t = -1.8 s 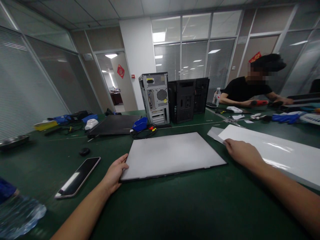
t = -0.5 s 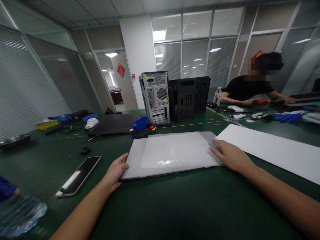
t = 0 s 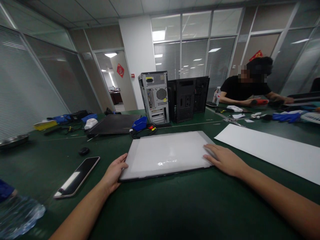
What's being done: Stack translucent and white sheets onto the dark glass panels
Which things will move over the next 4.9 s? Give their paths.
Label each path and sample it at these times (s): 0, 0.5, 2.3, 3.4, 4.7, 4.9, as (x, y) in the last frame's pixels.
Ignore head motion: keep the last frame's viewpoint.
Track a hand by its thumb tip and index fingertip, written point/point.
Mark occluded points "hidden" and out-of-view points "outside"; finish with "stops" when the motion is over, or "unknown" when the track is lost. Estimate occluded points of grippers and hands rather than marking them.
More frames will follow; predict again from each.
black-edged panel with grey-white face: (170, 155) (170, 156) (171, 155) (147, 157) (167, 175) (168, 175)
white sheet: (271, 150) (271, 150) (272, 151) (192, 151) (169, 155) (169, 155)
right hand: (206, 157)/(204, 147) (205, 164)/(199, 152) (230, 141)/(229, 140) (217, 150)/(218, 147) (202, 162)/(198, 153) (202, 162)/(198, 153)

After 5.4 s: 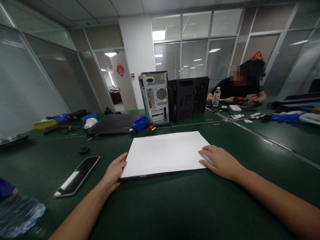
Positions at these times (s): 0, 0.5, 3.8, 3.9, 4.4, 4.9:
white sheet: (170, 154) (180, 155) hidden hidden hidden hidden
dark glass panel: hidden hidden (222, 170) (199, 171) (173, 156) (173, 156)
left hand: (130, 163)/(128, 152) (138, 164)/(133, 149) (137, 158)/(143, 155) (137, 160)/(137, 152) (131, 158)/(127, 149) (130, 158)/(132, 150)
right hand: (203, 162)/(198, 152) (197, 178)/(189, 166) (241, 205)/(219, 189) (225, 201)/(205, 189) (218, 142)/(217, 135) (232, 142)/(236, 144)

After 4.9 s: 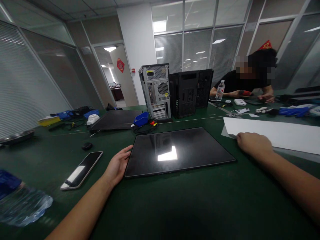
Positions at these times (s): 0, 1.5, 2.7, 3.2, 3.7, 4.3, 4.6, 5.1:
dark glass panel: (175, 151) (133, 157) hidden hidden hidden hidden hidden hidden
white sheet: (275, 135) (180, 151) (176, 152) (177, 151) (177, 152) (177, 152) stops
glossy translucent sheet: (282, 153) (282, 153) (271, 136) (265, 137) (275, 142) (274, 143) (239, 137) (197, 147)
left hand: (131, 153)/(133, 145) (132, 153)/(134, 146) (132, 165)/(136, 147) stops
right hand: (236, 137)/(241, 140) (214, 149)/(211, 141) (235, 139)/(239, 136) (225, 139)/(230, 134) (225, 139)/(229, 132) (234, 133)/(233, 128) (205, 147)/(200, 139) (212, 147)/(209, 142)

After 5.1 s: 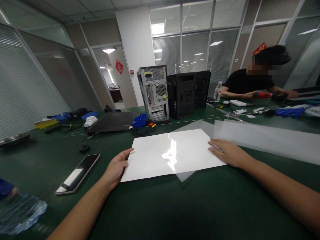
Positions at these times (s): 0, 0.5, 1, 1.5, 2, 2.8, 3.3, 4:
glossy translucent sheet: (195, 149) (180, 157) (173, 156) (172, 153) (174, 154) (174, 154) hidden hidden
frosted translucent sheet: (270, 139) (270, 139) (270, 139) (270, 139) (271, 139) (210, 145) (179, 162) (173, 152)
left hand: (130, 168)/(135, 150) (129, 168)/(135, 150) (129, 166)/(134, 150) (131, 164)/(134, 150) (131, 165)/(134, 150) (131, 165)/(134, 150) (134, 160)/(134, 150) (134, 161)/(134, 150)
right hand: (210, 148)/(208, 143) (207, 156)/(201, 150) (204, 158)/(199, 146) (202, 163)/(196, 150) (227, 141)/(233, 134) (206, 147)/(204, 139) (202, 154)/(200, 146) (197, 162)/(194, 151)

